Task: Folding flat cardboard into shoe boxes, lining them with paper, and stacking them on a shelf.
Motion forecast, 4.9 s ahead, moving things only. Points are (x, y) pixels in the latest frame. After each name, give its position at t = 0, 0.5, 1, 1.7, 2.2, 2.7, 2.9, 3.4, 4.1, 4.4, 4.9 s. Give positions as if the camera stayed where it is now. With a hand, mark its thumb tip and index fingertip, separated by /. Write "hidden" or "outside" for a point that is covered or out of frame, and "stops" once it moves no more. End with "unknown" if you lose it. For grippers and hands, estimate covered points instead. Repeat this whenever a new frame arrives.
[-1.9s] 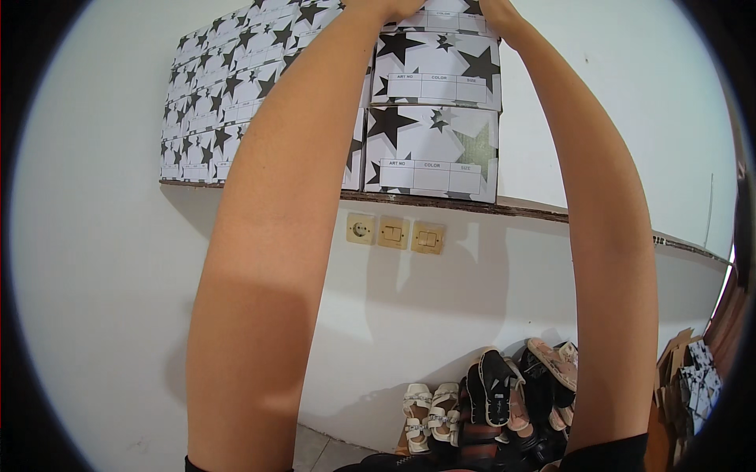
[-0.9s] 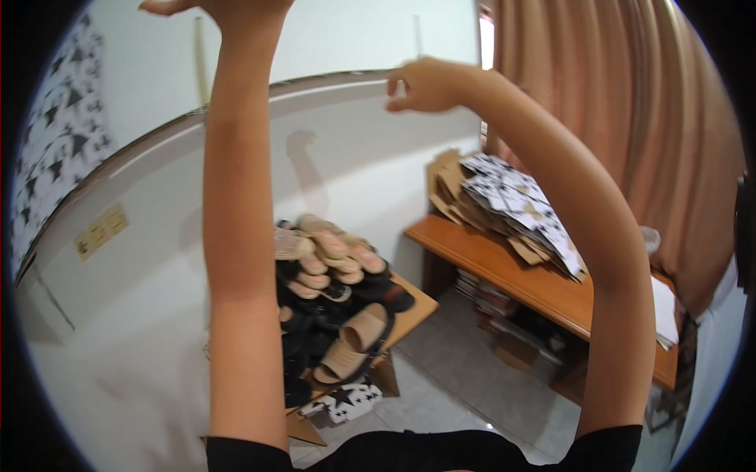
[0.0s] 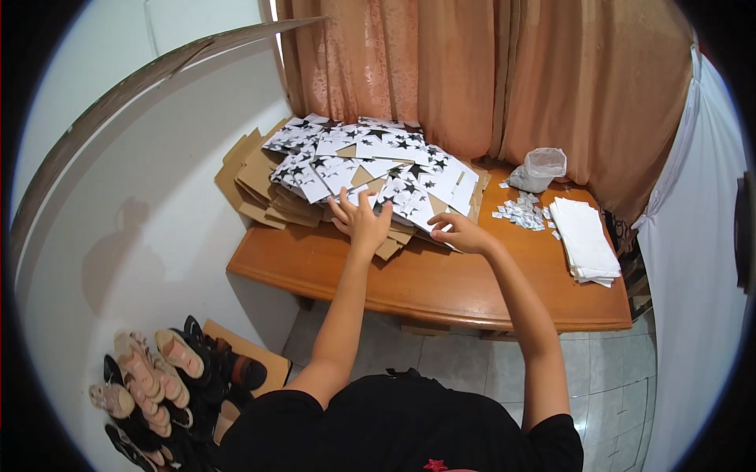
star-patterned shoe box: (387, 144) (387, 144) (383, 141) (377, 131) (405, 162) (458, 194) (488, 214) (550, 238) (554, 233) (553, 230) (541, 236)
left hand: (387, 208)/(369, 196) (415, 204)/(390, 185) (404, 195)/(384, 180) (387, 177)/(367, 161) (403, 195)/(404, 185) (437, 200)/(443, 199) (459, 197)/(473, 190) (515, 208)/(524, 199) (506, 195)/(502, 182) (496, 233)/(469, 199) (465, 228)/(468, 222)
right hand: (431, 236)/(428, 226) (412, 186)/(413, 174) (400, 177)/(397, 157) (418, 154)/(412, 148) (458, 180)/(451, 173) (503, 215)/(503, 203) (509, 225)/(544, 199) (581, 252)/(588, 241) (594, 274)/(588, 269) (590, 270)/(585, 267) (582, 269)/(579, 266)

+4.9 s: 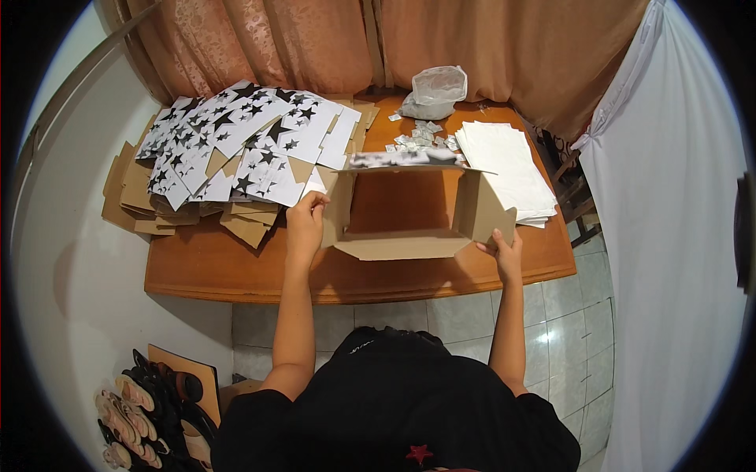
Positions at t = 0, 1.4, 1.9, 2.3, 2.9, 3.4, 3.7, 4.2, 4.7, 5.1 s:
star-patterned shoe box: (411, 210) (411, 238) (408, 243) (408, 238) (405, 242) stops
left hand: (321, 205)/(324, 196) (380, 282)/(351, 221) (379, 283)/(340, 222) (392, 278)/(376, 231) (410, 300)/(395, 244) (413, 293)/(392, 245) (411, 290)/(392, 245) (343, 243)/(320, 224) (388, 283)/(379, 257) (390, 284)/(377, 257)
right hand: (498, 227)/(495, 219) (472, 237)/(492, 212) (463, 238)/(468, 218) (464, 255)/(462, 230) (487, 245)/(478, 244) (434, 250)/(453, 216) (432, 256)/(447, 221) (424, 247)/(444, 212) stops

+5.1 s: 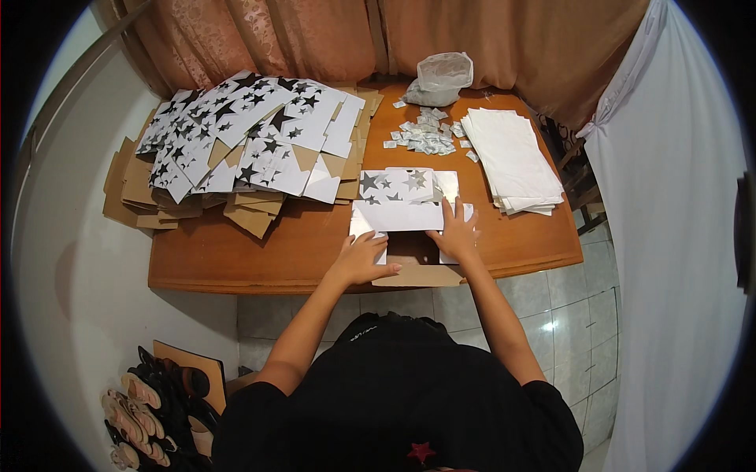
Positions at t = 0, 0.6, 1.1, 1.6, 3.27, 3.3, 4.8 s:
star-patterned shoe box: (408, 227) (411, 225) (409, 225) (408, 225) (409, 199) (409, 197) (419, 178)
left hand: (399, 272)/(384, 245) (383, 236)/(371, 216) (383, 237)/(361, 209) (366, 241)/(350, 241) (371, 221)/(351, 202) (366, 217)/(345, 202) (479, 146)/(470, 161)
right hand: (427, 233)/(446, 201) (456, 210)/(462, 194) (438, 240)/(448, 204) (440, 233)/(451, 206) (469, 207)/(464, 202) (471, 204)/(465, 199) (495, 197)/(494, 194)

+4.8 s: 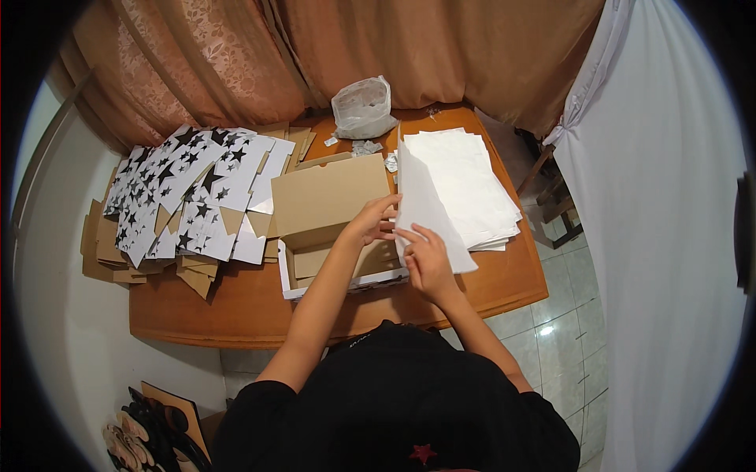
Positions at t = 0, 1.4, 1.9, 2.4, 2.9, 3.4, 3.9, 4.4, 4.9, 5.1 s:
white lining paper sheet: (428, 206) (341, 234) (340, 229) (339, 227) (338, 228) (339, 225) (337, 229) (336, 228) (334, 245) (332, 251)
small silica gel packet: hidden hidden hidden hidden (408, 193) (407, 197) (347, 255) (347, 255) hidden hidden
left hand: (397, 190)/(399, 203) (364, 268)/(355, 244) (361, 276)/(357, 253) (351, 232)/(348, 224) (367, 226)/(365, 208) (344, 219)/(338, 200) (302, 212)/(284, 196) (299, 208)/(293, 195) (296, 254)/(301, 253) (297, 264)/(303, 266)
right hand: (410, 255)/(409, 251) (351, 219)/(339, 202) (353, 222)/(341, 202) (364, 203)/(361, 184) (408, 197)/(410, 196) (408, 194)/(410, 193) (359, 231)/(358, 221) (385, 196)/(391, 193) (399, 236)/(394, 233) (400, 247)/(393, 248)

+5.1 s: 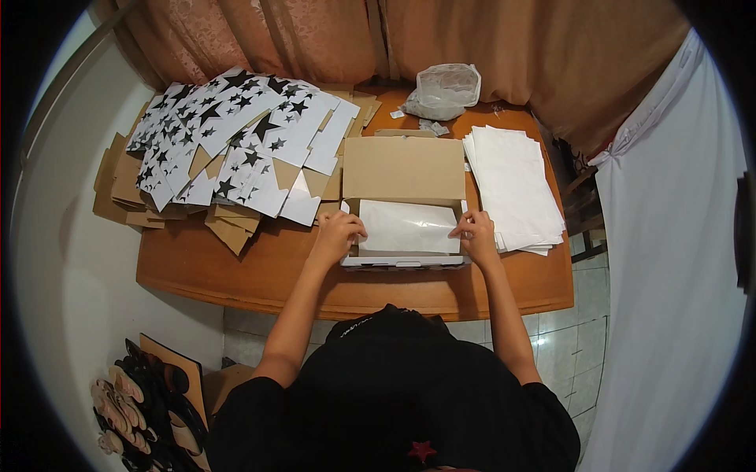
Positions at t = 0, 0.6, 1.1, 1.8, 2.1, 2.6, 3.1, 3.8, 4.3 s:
star-patterned shoe box: (404, 206) (405, 210) (409, 207) (408, 221) stops
left hand: (354, 233)/(361, 236) (355, 226)/(347, 200) (358, 211)/(345, 188) (397, 272)/(388, 253) (403, 281)/(403, 257) (394, 281)/(404, 262) (392, 280)/(404, 264) (400, 254)/(395, 246) (402, 255)/(399, 244)
right hand: (460, 234)/(454, 233) (464, 224)/(455, 219) (486, 175)/(468, 172) (456, 244)/(464, 221) (435, 253)/(446, 226) (433, 252)/(436, 232) (432, 253)/(434, 235) (413, 256)/(417, 250) (414, 253)/(415, 250)

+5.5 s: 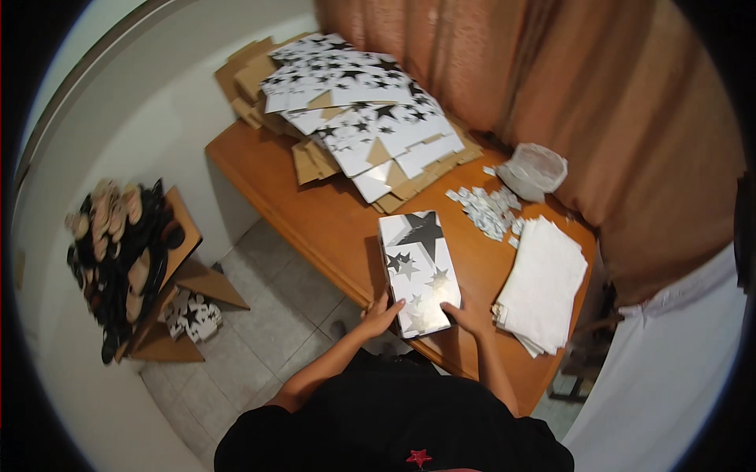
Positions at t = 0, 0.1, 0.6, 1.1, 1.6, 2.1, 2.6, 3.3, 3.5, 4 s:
star-patterned shoe box: (418, 273) (408, 274) (210, 316) (66, 311) hidden hidden hidden hidden hidden hidden
left hand: (402, 298)/(389, 286) (394, 305)/(382, 286) (227, 378)/(199, 345) (106, 392)/(72, 377) unknown
right hand: (445, 304)/(453, 283) (432, 314)/(438, 287) (269, 384)/(249, 319) (108, 366)/(85, 315) unknown

